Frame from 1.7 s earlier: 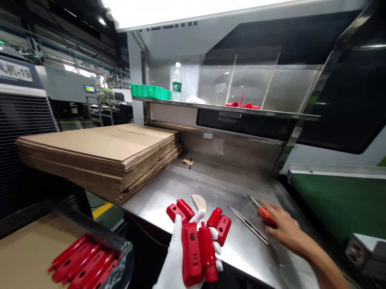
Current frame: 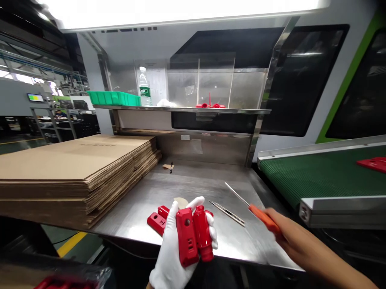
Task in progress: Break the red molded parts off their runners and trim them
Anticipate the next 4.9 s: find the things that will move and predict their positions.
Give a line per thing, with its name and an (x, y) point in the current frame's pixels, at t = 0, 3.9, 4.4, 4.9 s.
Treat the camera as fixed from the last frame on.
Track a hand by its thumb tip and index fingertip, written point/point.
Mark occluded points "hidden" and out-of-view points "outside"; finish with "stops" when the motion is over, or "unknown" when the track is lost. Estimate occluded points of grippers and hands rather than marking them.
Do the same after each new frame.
red molded plastic part: hidden (222, 271) (222, 277) (188, 263)
orange air blow gun: (263, 218) (231, 200) stops
right hand: (268, 227)/(263, 227) outside/(235, 235) outside/(234, 255) (216, 254)/(212, 247)

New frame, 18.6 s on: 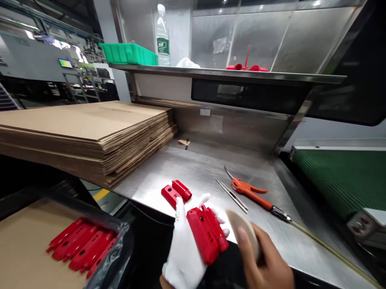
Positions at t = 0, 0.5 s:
red molded plastic part: (207, 233) (204, 225)
beige half-round pad: (242, 231) (206, 191)
right hand: (233, 224)/(235, 217) (258, 202)/(255, 185)

